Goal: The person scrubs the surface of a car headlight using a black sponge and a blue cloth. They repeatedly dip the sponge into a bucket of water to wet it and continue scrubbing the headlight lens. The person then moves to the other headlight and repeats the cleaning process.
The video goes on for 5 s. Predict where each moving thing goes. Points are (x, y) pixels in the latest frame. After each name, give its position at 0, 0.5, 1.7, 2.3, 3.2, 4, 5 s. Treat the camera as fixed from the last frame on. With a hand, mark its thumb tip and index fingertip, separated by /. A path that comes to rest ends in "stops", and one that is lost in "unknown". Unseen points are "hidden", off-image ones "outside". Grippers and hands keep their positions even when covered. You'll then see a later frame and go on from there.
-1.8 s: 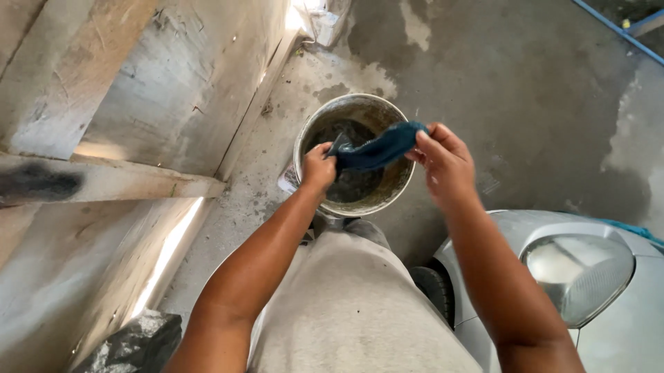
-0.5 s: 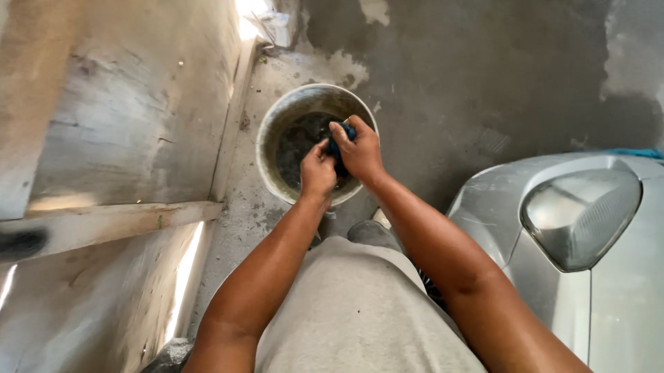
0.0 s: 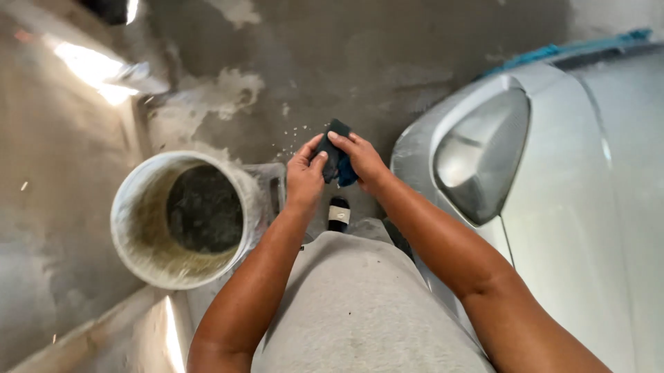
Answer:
blue cloth: (347, 171) (460, 107) (531, 108) (498, 193) hidden (462, 122) (469, 141)
flat black sponge: (332, 148) (460, 122) (489, 198) (421, 182) (398, 118) (382, 110) (437, 51)
left hand: (320, 151)/(318, 135) (462, 151)/(464, 118) (516, 105)/(539, 98) (488, 170)/(488, 190) (441, 131)/(435, 153) (484, 89)/(477, 101) (480, 120)/(463, 135)
right hand: (335, 132)/(329, 141) (478, 109)/(466, 106) (506, 203)/(505, 201) (427, 188)/(427, 198) (401, 121)/(402, 139) (383, 111)/(379, 131) (438, 52)/(430, 70)

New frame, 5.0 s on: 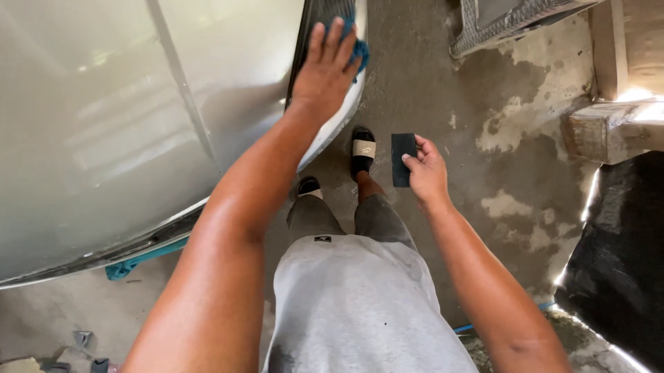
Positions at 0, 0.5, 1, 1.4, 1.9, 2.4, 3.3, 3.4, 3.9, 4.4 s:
blue cloth: (351, 50) (298, 109) (290, 32) outside outside outside outside outside outside outside
flat black sponge: (404, 160) (382, 149) (363, 14) (340, 33) (350, 23) outside (352, 9) outside outside outside
left hand: (338, 83)/(357, 59) (288, 137)/(303, 116) unknown
right hand: (405, 158)/(407, 138) (385, 144)/(388, 125) (360, 30)/outside (341, 51)/(348, 27) (351, 39)/(356, 12) (347, 6)/outside (353, 20)/outside outside outside outside

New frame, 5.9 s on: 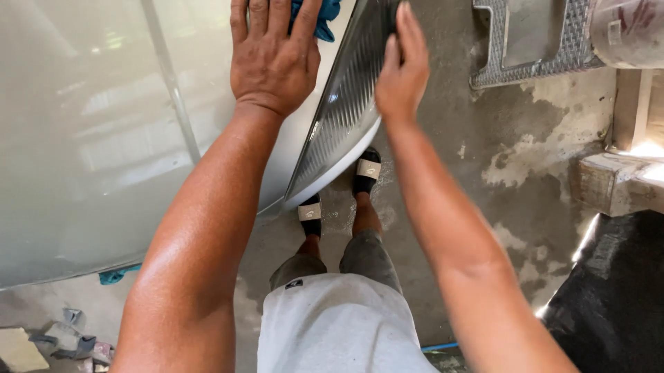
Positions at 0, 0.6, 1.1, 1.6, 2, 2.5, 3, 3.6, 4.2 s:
blue cloth: (313, 12) (308, 10) (311, 15) (306, 11) outside (302, 1) (302, 2) (306, 11) (307, 12)
flat black sponge: (395, 20) (349, 88) (373, 99) (387, 102) (390, 80) (393, 59) (395, 18) (377, 5) (370, 56)
right hand: (386, 55)/(391, 23) (363, 101)/(356, 75) (374, 107)/(383, 81) (388, 99)/(396, 74) (392, 81)/(397, 65) (392, 59)/(396, 45) (394, 37)/(399, 20) (379, 31)/(379, 2) (369, 79)/(366, 52)

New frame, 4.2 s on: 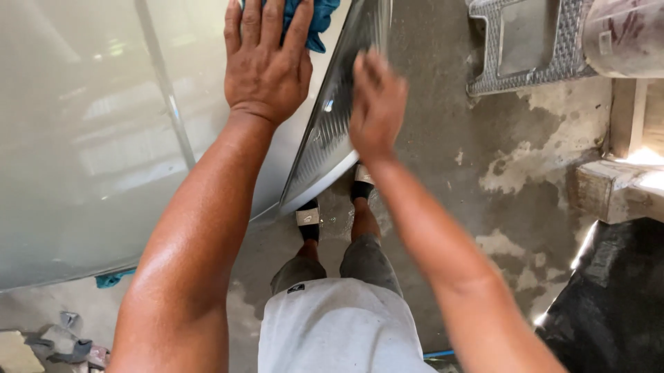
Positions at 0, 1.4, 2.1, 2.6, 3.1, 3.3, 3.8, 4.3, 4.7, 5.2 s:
blue cloth: (300, 18) (395, 60) (355, 135) (331, 148) (299, 71) (279, 22) (273, 18) stops
flat black sponge: (363, 61) (444, 169) (433, 176) (430, 165) (354, 73) (343, 137) (346, 117) (350, 113) (350, 92) (339, 89)
left hand: (297, 51)/(302, 0) (377, 108)/(370, 84) (335, 169)/(340, 149) (324, 183)/(336, 159) unknown
right hand: (363, 83)/(359, 57) (443, 162)/(443, 145) (436, 167)/(433, 151) (434, 154)/(431, 139) (358, 92)/(358, 69) (341, 143)/(334, 125) (320, 135)/(356, 104) (321, 126)/(365, 94) (319, 122)/(361, 79) (312, 118)/(352, 72)

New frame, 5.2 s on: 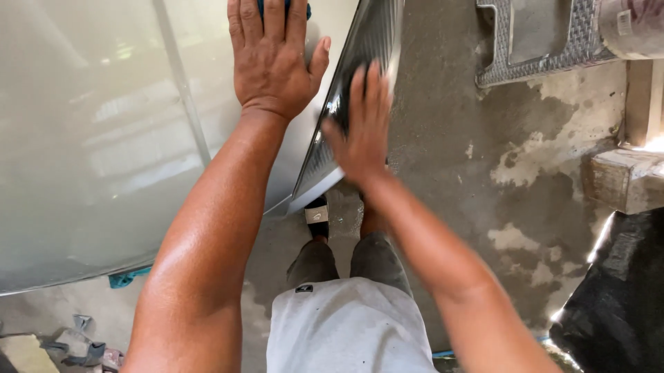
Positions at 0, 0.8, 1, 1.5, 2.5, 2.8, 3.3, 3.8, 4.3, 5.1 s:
blue cloth: (284, 8) (284, 6) (280, 3) outside outside (283, 7) (278, 5) outside (277, 7) (286, 9)
flat black sponge: (354, 81) (383, 13) (395, 56) (396, 50) (354, 82) (397, 6) (399, 11) (403, 15) (400, 68) (406, 27)
right hand: (327, 111)/(367, 63) (359, 47)/(399, 6) (365, 80)/(409, 41) (357, 82)/(405, 37) (325, 122)/(369, 72) (376, 28)/outside (384, 38)/(417, 9) (398, 76)/(407, 58) (394, 68)/(408, 47) (383, 67)/(409, 43)

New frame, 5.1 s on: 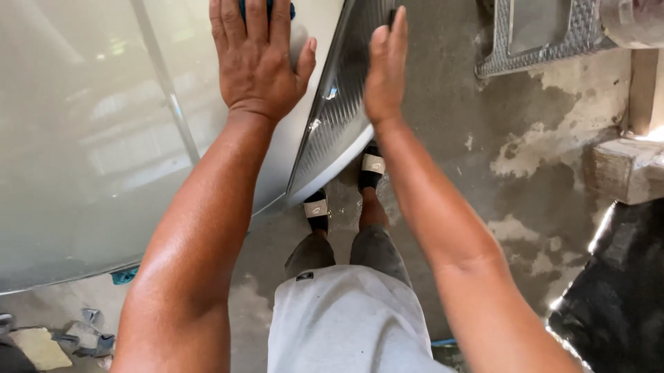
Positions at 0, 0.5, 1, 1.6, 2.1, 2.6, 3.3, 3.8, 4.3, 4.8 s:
blue cloth: (266, 8) (261, 10) (255, 5) (261, 6) (255, 8) (255, 7) (255, 4) (250, 3) (254, 8) (357, 120)
flat black sponge: (391, 21) (369, 21) (355, 15) (355, 29) (363, 14) (347, 20) (366, 93) (385, 79) (383, 96) (427, 160)
left hand: (301, 46)/outside (306, 43)/outside (307, 42)/outside (304, 43)/outside (305, 44)/outside (305, 40)/outside (299, 44)/outside (301, 44)/outside (300, 47)/outside (362, 165)/(368, 128)
right hand: (369, 63)/(396, 37) (348, 54)/(391, 13) (330, 44)/outside (324, 69)/(369, 18) (337, 42)/outside (323, 54)/(363, 3) (340, 113)/(378, 76) (400, 69)/(390, 55) (379, 96)/(389, 84) (425, 155)/(426, 138)

